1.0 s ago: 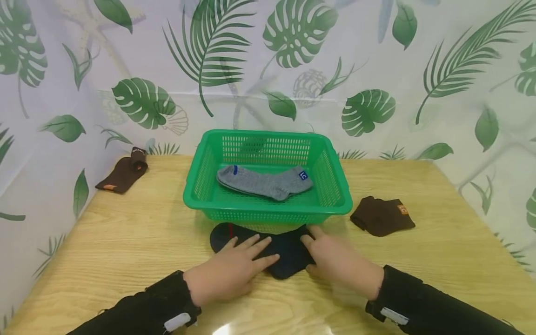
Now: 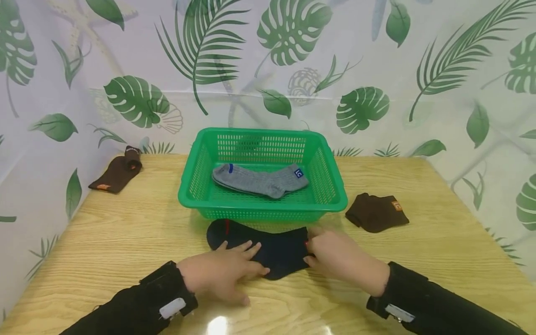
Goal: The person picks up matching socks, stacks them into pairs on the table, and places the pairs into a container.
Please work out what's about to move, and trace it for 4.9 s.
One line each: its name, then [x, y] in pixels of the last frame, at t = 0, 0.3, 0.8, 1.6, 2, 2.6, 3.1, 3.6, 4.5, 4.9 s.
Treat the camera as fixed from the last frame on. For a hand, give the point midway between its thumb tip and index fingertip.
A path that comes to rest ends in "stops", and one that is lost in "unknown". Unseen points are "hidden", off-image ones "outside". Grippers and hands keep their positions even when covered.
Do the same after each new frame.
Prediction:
navy sock pair with red logo: [268, 248] [265, 250] [265, 250] [265, 250] [265, 251] [265, 253] [268, 232] [261, 144] [265, 165] [265, 180]
left hand: [270, 271] [271, 245] [266, 263] [249, 240] [226, 227] [229, 228] [219, 205] [223, 126] [237, 142] [238, 155]
right hand: [313, 251] [278, 252] [282, 268] [298, 244] [315, 235] [311, 235] [321, 215] [307, 143] [301, 151] [299, 165]

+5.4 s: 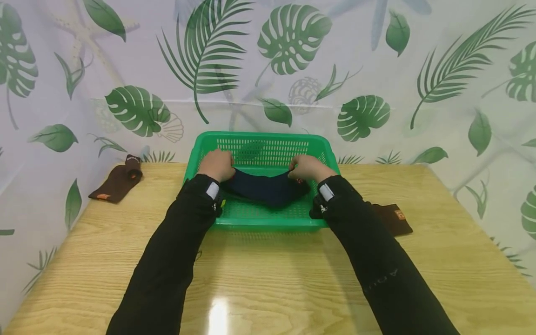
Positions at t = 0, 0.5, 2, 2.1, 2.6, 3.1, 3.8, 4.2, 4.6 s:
brown sock with orange logo: [118, 181] [118, 181] [124, 196] [135, 213] [255, 263] [264, 266] [265, 273] stops
left hand: [243, 172] [255, 183] [176, 218] [192, 233] [289, 274] [265, 270] [254, 259] [257, 284] [253, 281]
right hand: [296, 175] [286, 180] [304, 244] [301, 256] [292, 296] [297, 289] [299, 275] [286, 298] [292, 303]

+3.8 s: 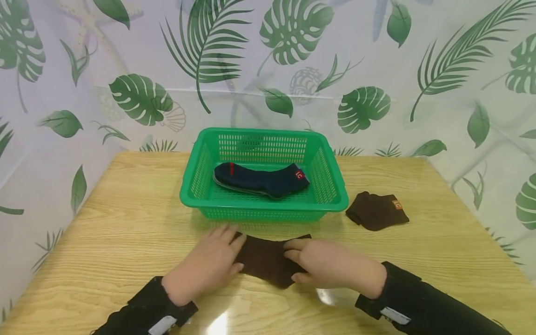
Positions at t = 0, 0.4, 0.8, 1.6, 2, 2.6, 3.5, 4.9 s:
brown sock with orange logo: [377, 210] [377, 210] [377, 210] [377, 210] [359, 221] [334, 237] [261, 271] [264, 259]
left hand: [254, 246] [257, 270] [253, 267] unknown
right hand: [297, 262] [284, 283] [291, 288] [306, 254] unknown

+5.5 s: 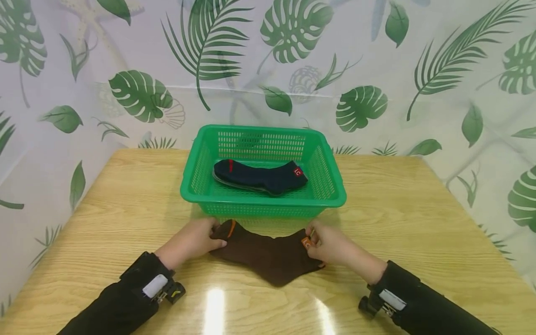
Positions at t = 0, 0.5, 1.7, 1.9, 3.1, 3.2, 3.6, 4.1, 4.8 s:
brown sock with orange logo: [267, 254] [267, 253] [267, 253] [267, 253] [266, 253] [267, 253] [267, 205] [264, 154] [263, 178]
left hand: [235, 232] [235, 235] [264, 251] [256, 245] [230, 234] [231, 233] [226, 177] [238, 136] [238, 167]
right hand: [313, 237] [314, 235] [288, 268] [298, 246] [319, 238] [319, 237] [321, 189] [306, 141] [303, 168]

